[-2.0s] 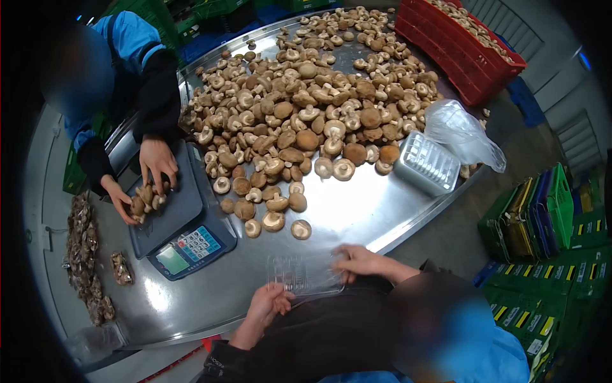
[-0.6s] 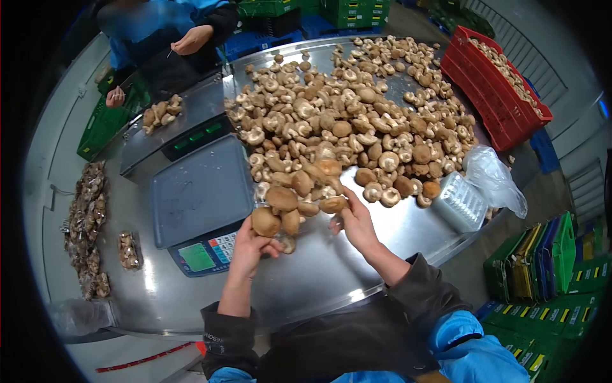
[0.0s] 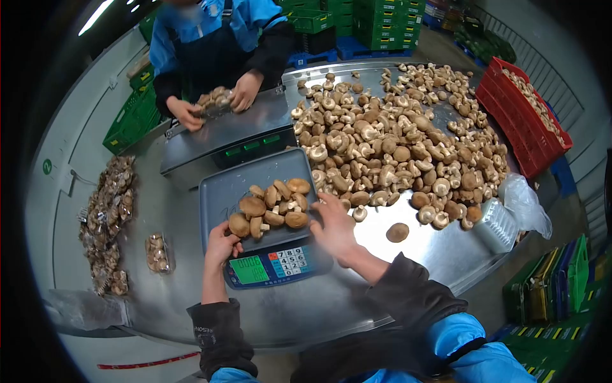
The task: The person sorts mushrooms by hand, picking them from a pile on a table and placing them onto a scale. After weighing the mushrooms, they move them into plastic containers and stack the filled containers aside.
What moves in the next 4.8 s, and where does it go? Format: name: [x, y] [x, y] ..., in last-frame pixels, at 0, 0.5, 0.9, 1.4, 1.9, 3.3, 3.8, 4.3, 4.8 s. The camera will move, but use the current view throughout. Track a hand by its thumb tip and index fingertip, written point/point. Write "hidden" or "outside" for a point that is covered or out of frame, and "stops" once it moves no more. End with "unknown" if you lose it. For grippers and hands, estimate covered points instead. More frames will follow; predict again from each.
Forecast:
clear plastic mushroom tray: [274, 210] [267, 213] [268, 217] [265, 219] [271, 215] [268, 215] [213, 124] stops
brown mushroom with white stem: [298, 186] [283, 190] [288, 178] [282, 180] [288, 154] hidden hidden hidden hidden
left hand: [237, 238]/[241, 227] [232, 248]/[230, 227] [232, 249]/[229, 228] [207, 232]/[207, 220] [231, 213]/[231, 198] [244, 202]/[245, 188] [234, 274]/[225, 262] [407, 266]/[407, 254] [419, 270]/[416, 253]
right hand: [315, 223]/[317, 202] [288, 206]/[275, 176] [292, 187]/[289, 170] [375, 203]/[364, 186] [283, 182]/[276, 165] [276, 211]/[285, 175] [485, 232]/[496, 220] [491, 238]/[506, 212] [488, 249]/[488, 241]

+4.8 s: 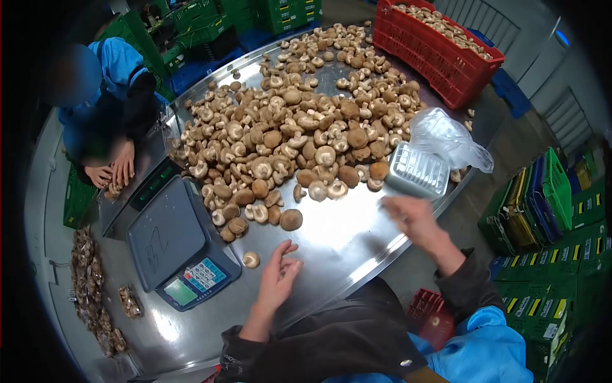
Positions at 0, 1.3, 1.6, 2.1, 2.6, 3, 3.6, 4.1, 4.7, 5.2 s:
clear plastic mushroom tray: [368, 222] [272, 191] [270, 203] [184, 228] [167, 244] [163, 246] stops
left hand: [296, 261]/[290, 243] [247, 208]/[246, 198] [250, 227]/[242, 212] [173, 263]/[170, 252] [152, 278]/[149, 269] [139, 250]/[131, 237] [148, 273]/[138, 262] [256, 313]/[247, 299] [292, 232]/[270, 211] [334, 239]/[328, 217]
right hand: [388, 214]/[383, 204] [294, 187]/[293, 181] [299, 194]/[298, 183] [204, 224]/[202, 207] [198, 238]/[195, 221] [167, 249]/[161, 221] [165, 235]/[165, 226] [351, 207]/[360, 181] [417, 188]/[425, 157] [418, 188]/[427, 155]

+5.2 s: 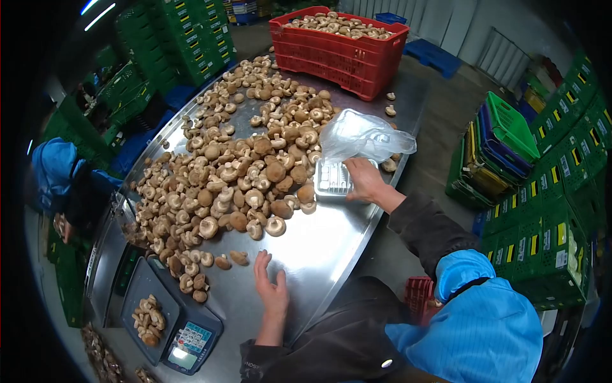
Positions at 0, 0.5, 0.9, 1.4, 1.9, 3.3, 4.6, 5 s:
clear plastic mushroom tray: hidden [305, 250] [317, 249] [257, 205] [252, 225] [152, 317] stops
left hand: [279, 273]/[266, 256] [280, 266]/[270, 252] [302, 264]/[308, 264] [243, 227]/[245, 221] [240, 245]/[239, 240] [196, 341]/[198, 332] [139, 345]/[129, 336] [149, 320]/[139, 308]
right hand: [348, 195]/[345, 161] [319, 241]/[306, 234] [339, 238]/[336, 232] [275, 192]/[275, 194] [281, 211]/[279, 202] [222, 313]/[206, 293] [291, 243]/[281, 224] [295, 249]/[287, 227]

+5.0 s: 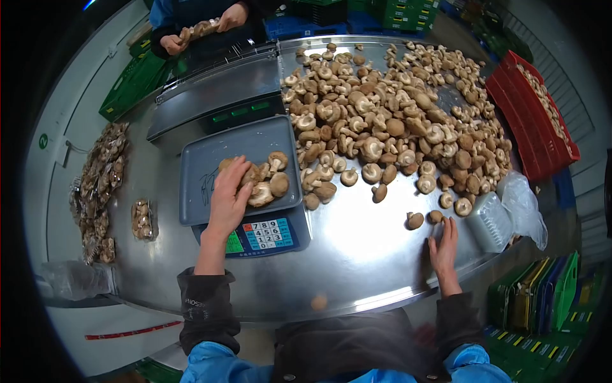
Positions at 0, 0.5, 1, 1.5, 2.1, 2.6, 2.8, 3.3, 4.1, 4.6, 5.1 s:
clear plastic mushroom tray: hidden hidden hidden hidden hidden hidden [495, 223] [375, 269] [392, 172] [361, 181] [251, 180]
small brown mushroom: [414, 220] [402, 222] [391, 216] [391, 216] [391, 216] [391, 216] [391, 216] [391, 216] hidden hidden hidden
small round mushroom: [318, 302] [318, 302] hidden hidden [372, 235] [368, 230] [368, 230] [368, 230] hidden hidden hidden
large brown mushroom: hidden hidden hidden hidden hidden hidden hidden hidden hidden [357, 164] [228, 168]
left hand: [249, 185]/[247, 163] [199, 209]/[204, 194] [339, 306]/[331, 291] [389, 253]/[389, 227] [392, 250]/[394, 228] [409, 261]/[416, 244] [409, 256]/[411, 235] [350, 269]/[352, 273] [365, 185]/[366, 175] [345, 212]/[334, 178] [226, 205]/[217, 178]
right hand: [433, 239]/[447, 219] [411, 210]/[418, 187] [492, 239]/[510, 213] [491, 242]/[508, 213] [492, 243]/[506, 219] [491, 241]/[508, 221] [492, 242]/[496, 231] [399, 278]/[395, 269] [421, 182]/[417, 178] [407, 185]/[400, 175] [294, 181]/[296, 167]

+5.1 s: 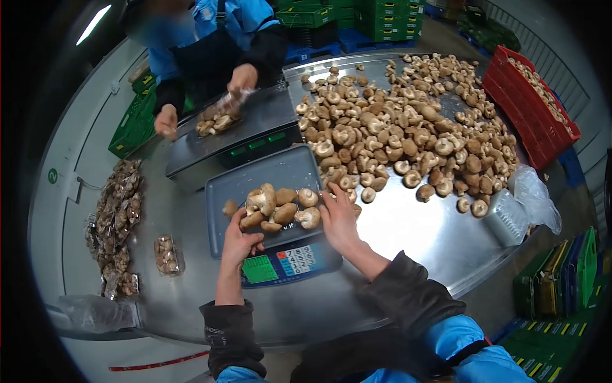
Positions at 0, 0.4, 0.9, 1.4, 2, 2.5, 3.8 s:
small brown mushroom: [229, 208] [214, 227] [222, 249] [340, 217] [329, 202] [332, 181] hidden
large brown mushroom: [260, 200] [257, 200] [257, 200] [257, 200] [260, 196] [296, 182] [301, 199]
left hand: [260, 235]/[246, 210] [216, 222]/[209, 208] [212, 236]/[211, 225] [226, 217]/[222, 189] [264, 204]/[260, 182] [295, 188]/[284, 171] [345, 299]/[360, 298]
right hand: [324, 207]/[324, 193] [342, 220]/[342, 203] [314, 231]/[309, 215] [345, 215]/[343, 204] [320, 201]/[321, 188] [318, 187]/[321, 182] [353, 317]/[346, 303]

